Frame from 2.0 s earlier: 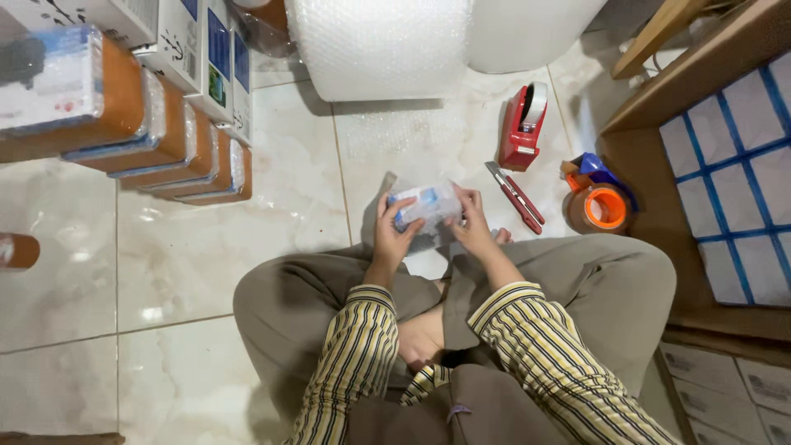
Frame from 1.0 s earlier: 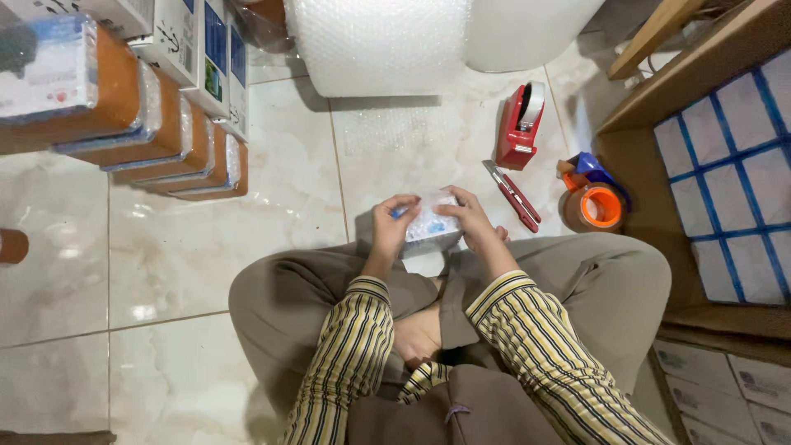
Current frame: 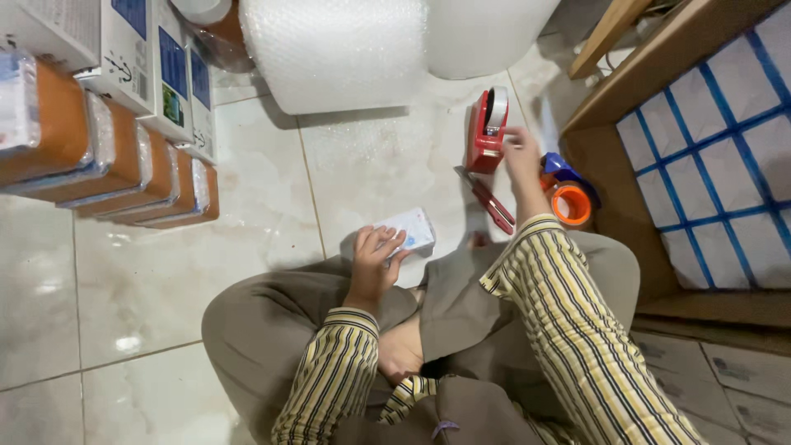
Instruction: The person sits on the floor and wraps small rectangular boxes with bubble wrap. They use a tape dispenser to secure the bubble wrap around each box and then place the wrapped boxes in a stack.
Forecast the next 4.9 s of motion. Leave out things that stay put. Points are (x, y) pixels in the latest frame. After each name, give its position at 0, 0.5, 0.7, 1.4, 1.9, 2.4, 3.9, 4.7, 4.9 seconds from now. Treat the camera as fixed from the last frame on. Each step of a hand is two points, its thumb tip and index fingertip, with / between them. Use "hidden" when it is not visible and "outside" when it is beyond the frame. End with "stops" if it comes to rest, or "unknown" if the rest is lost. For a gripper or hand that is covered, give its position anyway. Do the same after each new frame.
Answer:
small bubble-wrapped blue and white box: (403, 235) (403, 235) (402, 235) (394, 240) (400, 237) (403, 231) (332, 220) (357, 224) (351, 226)
orange and blue packing tape dispenser: (566, 195) (566, 195) (566, 195) (566, 195) (552, 201) (562, 191) (403, 242) (395, 235) (405, 247)
left hand: (412, 252)/(405, 236) (410, 252)/(406, 238) (410, 252)/(405, 237) (409, 255)/(400, 253) (409, 243)/(393, 223) (415, 256)/(401, 211) (369, 244)/(376, 215) (370, 252)/(376, 202) (343, 242)/(345, 196)
right hand: (488, 151)/(486, 139) (496, 145)/(498, 149) (488, 166)/(492, 167) (397, 235)/(421, 243) (526, 203)/(536, 176) (573, 189)/(579, 180) (406, 260)/(385, 220) (409, 258)/(385, 212) (416, 268)/(393, 226)

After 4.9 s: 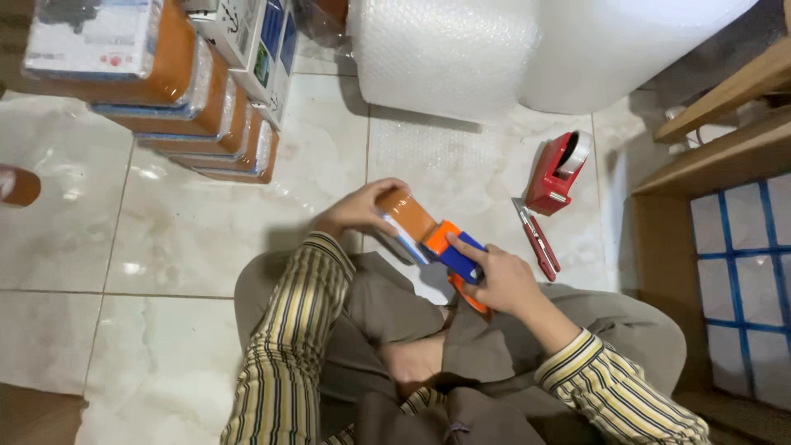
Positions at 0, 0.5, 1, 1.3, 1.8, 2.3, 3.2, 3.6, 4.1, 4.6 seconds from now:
small bubble-wrapped blue and white box: (407, 226) (398, 210) (417, 224) (418, 223) (423, 222) (400, 221) (465, 236) (417, 226) (216, 204) (229, 197)
orange and blue packing tape dispenser: (460, 263) (467, 257) (484, 272) (477, 270) (501, 287) (645, 250) stops
left hand: (396, 240)/(408, 194) (423, 247)/(435, 217) (403, 235)/(414, 195) (404, 237)/(417, 192) (458, 234)/(446, 212) (437, 242)/(403, 200) (457, 304)/(456, 256) (383, 245)/(346, 221) (189, 218)/(177, 209) (201, 212)/(170, 231)
right hand: (465, 287)/(452, 239) (472, 284)/(458, 231) (495, 297)/(472, 249) (481, 294)/(463, 248) (478, 294)/(463, 266) (653, 261)/(653, 223) (510, 217)/(482, 212) (455, 245)/(476, 202) (424, 264)/(417, 231) (427, 263)/(419, 234)

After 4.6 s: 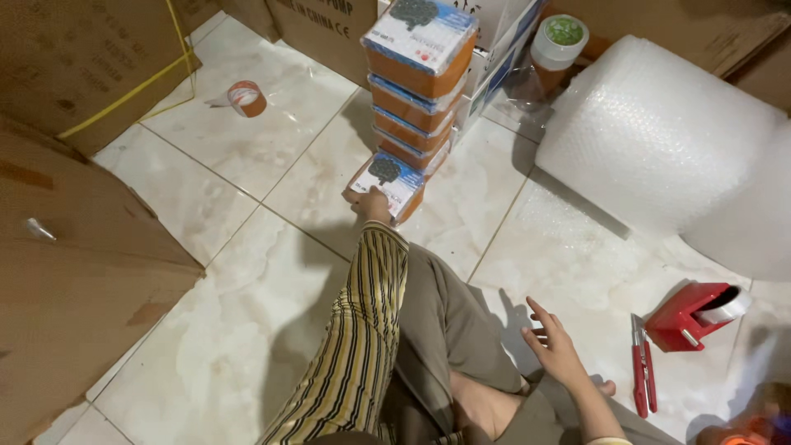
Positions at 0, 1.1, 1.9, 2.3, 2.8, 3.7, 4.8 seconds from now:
blue and white water pump box: hidden hidden hidden hidden outside (694, 373) (603, 259)
roll of bubble wrap: (655, 136) (655, 136) (680, 116) (633, 163) stops
sheet of bubble wrap: hidden (572, 217) (575, 262) (534, 293) (537, 300) (543, 299) (550, 297)
left hand: (366, 187)/(335, 189) (573, 234)/(595, 215) (562, 308)/(554, 312) (515, 330)/(512, 336) (508, 340)/(513, 341) (520, 352)/(547, 338) (532, 347)/(553, 343)
right hand: (527, 329)/(530, 299) (571, 316)/(576, 297) (652, 319)/(660, 308) (553, 347)/(553, 334) outside (641, 390)/(667, 334) (567, 241)/(597, 202)

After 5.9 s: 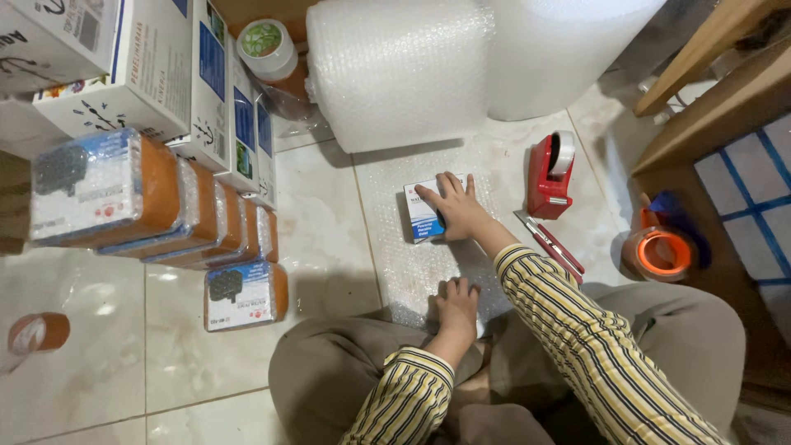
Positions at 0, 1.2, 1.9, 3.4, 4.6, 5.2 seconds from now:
blue and white water pump box: (438, 210) (452, 253) (452, 253) (449, 249) (454, 259) (454, 259)
sheet of bubble wrap: (442, 260) (456, 281) (449, 254) (451, 296) (451, 254) (451, 255)
left hand: (463, 320)/(475, 290) (468, 338)/(468, 332) (437, 231)/(436, 231) (474, 384)/(481, 388) (453, 237)/(449, 236) (439, 224)/(439, 228)
right hand: (433, 245)/(417, 189) (491, 328)/(485, 325) (461, 236)/(459, 226) (451, 281)/(424, 232) (473, 247)/(475, 241) (463, 222)/(463, 217)

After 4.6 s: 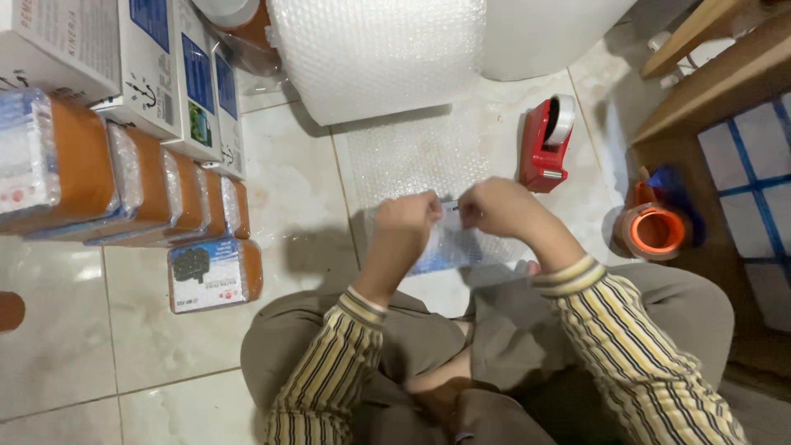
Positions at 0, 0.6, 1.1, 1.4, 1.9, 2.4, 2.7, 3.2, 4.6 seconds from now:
red utility knife: (544, 223) (544, 223) (527, 210) (510, 162) (389, 193) (444, 182) (509, 167) (532, 204) hidden
sheet of bubble wrap: (439, 237) (439, 235) (450, 239) (438, 251) (436, 267) (446, 266) (448, 261) (448, 257) (437, 233)
left hand: (442, 219)/(437, 218) (426, 202)/(427, 206) (421, 210)/(426, 214) (462, 257)/(465, 253) (376, 211)/(378, 198) (371, 209)/(378, 194) (372, 209)/(379, 193) (372, 210)/(379, 193) (412, 206)/(415, 203)
right hand: (462, 230)/(465, 222) (453, 197)/(453, 192) (537, 224)/(543, 209) (514, 186)/(512, 159) (402, 199)/(386, 200) (464, 182)/(440, 181) (525, 183)/(503, 168) (539, 220)/(528, 195) (446, 197)/(442, 193)

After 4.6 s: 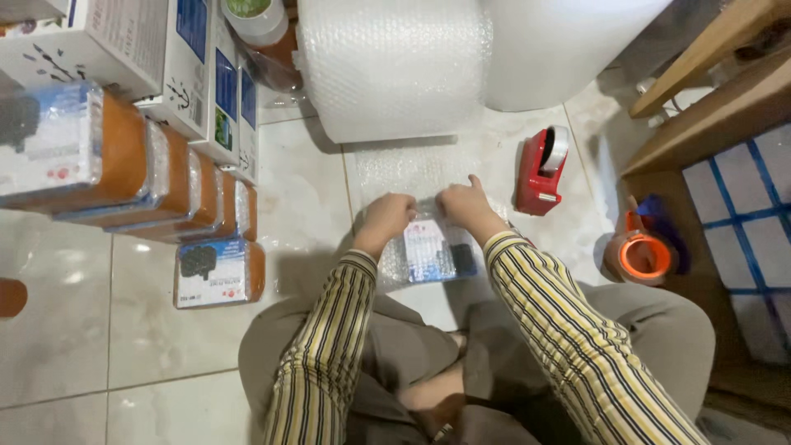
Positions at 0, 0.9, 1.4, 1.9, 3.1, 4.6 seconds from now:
blue and white water pump box: (439, 250) (441, 272) (440, 294) (439, 296) (446, 261) (449, 262)
sheet of bubble wrap: (435, 245) (442, 265) (448, 283) (453, 285) (441, 271) (444, 269)
left hand: (412, 216)/(415, 214) (399, 223)/(406, 214) (404, 224)/(411, 219) (429, 252)/(433, 250) (444, 280)/(449, 270) (452, 263)/(453, 261)
right hand: (445, 212)/(441, 209) (421, 254)/(424, 236) (421, 273)/(422, 257) (421, 275)/(424, 260) (459, 265)/(459, 253) (455, 298)/(449, 283)

